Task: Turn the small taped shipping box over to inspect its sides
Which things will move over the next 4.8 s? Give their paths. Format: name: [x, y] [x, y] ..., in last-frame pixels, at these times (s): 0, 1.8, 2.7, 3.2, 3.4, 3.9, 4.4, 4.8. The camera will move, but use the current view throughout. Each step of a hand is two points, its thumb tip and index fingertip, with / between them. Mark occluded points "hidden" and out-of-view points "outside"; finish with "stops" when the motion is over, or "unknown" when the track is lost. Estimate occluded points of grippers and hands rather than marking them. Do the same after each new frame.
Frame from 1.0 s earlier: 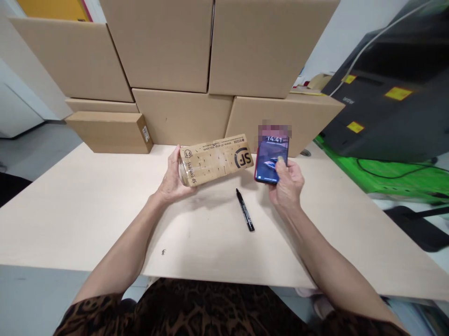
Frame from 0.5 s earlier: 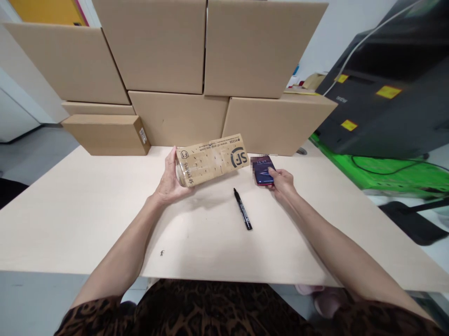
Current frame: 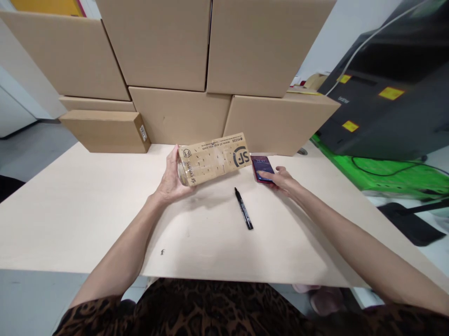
small taped SF shipping box: [214, 160] [223, 156] [214, 175] [221, 164] [223, 163] [222, 164] [217, 169] [214, 172]
left hand: [197, 187]/[177, 144] [182, 162]/[193, 161] [181, 161]/[171, 147] [171, 165]/[185, 146] [184, 176]/[183, 144] [181, 159]/[181, 148] [190, 163]/[177, 157] [197, 172]/[170, 146]
right hand: [256, 172]/[270, 168] [257, 148]/[246, 150] [233, 175]/[242, 149] [247, 155]/[240, 155] [251, 150]/[241, 155] [245, 160]/[243, 145] [239, 165]/[243, 144] [235, 171]/[241, 145]

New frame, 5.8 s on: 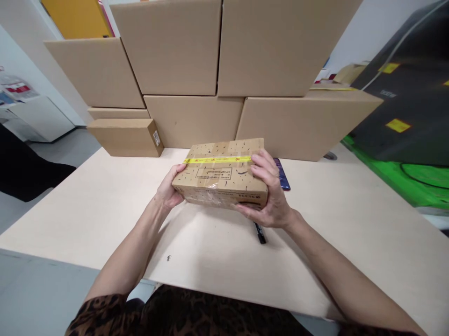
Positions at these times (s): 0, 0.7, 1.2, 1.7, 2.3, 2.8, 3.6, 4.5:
small taped SF shipping box: [223, 174] [224, 183] [224, 176] [199, 157] [203, 164] [219, 179] [212, 173] [218, 177]
left hand: [186, 162]/[199, 165] [196, 170]/[189, 156] [172, 190]/[178, 140] [182, 180]/[142, 131] [182, 171]/[151, 137] [177, 162]/[173, 144] [174, 165]/[173, 149] [202, 188]/[193, 156]
right hand: [232, 209]/[245, 173] [250, 180]/[257, 157] [240, 210]/[276, 150] unknown

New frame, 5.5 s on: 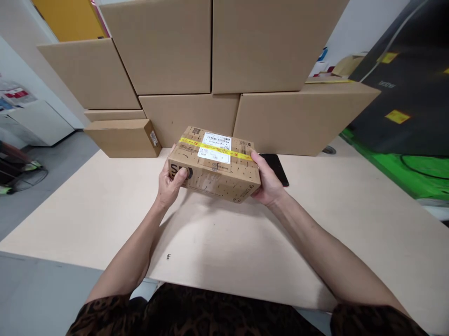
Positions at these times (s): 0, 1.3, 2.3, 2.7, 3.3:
small taped SF shipping box: [215, 163] [217, 174] [216, 188] [221, 168] [213, 166]
left hand: [185, 173]/[173, 144] [189, 175]/[187, 149] [192, 192]/[191, 148] [174, 166]/[177, 143] [183, 162]/[189, 161]
right hand: [249, 150]/[230, 156] [220, 207]/[249, 149] [218, 213]/[236, 164] [229, 199]/[260, 134] [236, 172]/[241, 139]

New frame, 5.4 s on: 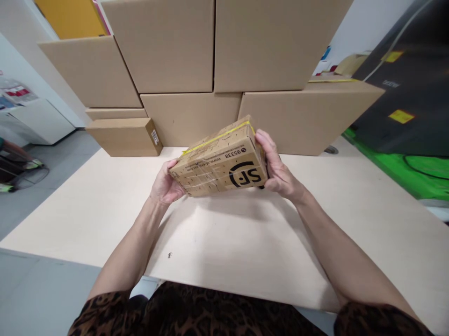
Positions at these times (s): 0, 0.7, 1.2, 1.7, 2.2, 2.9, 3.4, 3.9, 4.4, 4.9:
small taped SF shipping box: [220, 161] [225, 180] [222, 175] [211, 176] [226, 161] [214, 157] [220, 155] [212, 157] [218, 173] [219, 162]
left hand: [177, 159]/[188, 158] [179, 157]/[198, 166] [195, 171]/[189, 148] [227, 216]/[234, 179] [187, 169]/[176, 142] [187, 163]/[189, 157] unknown
right hand: [262, 191]/[249, 136] [238, 207]/[239, 145] [233, 205]/[245, 140] [223, 203]/[247, 147] [236, 183]/[267, 129] [236, 170]/[239, 146] [254, 151]/[237, 148] unknown

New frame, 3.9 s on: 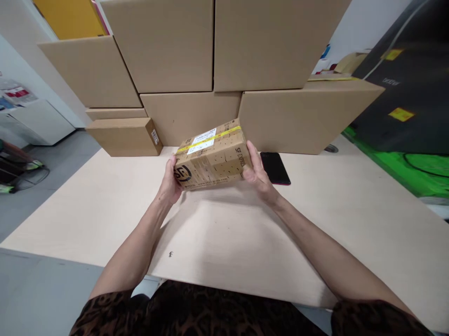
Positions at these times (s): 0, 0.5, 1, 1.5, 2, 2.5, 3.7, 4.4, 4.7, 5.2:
small taped SF shipping box: [212, 156] [218, 172] [219, 161] [216, 168] [223, 156] [224, 160] [218, 152] [207, 163] [208, 159] [202, 143]
left hand: [174, 153]/[188, 156] [171, 153]/[195, 165] [163, 157]/[186, 151] [188, 165]/[191, 154] [180, 159]/[189, 150] [190, 162]/[196, 156] [193, 175]/[191, 152] [161, 155]/[191, 158] [171, 157]/[187, 160] [170, 162]/[179, 153]

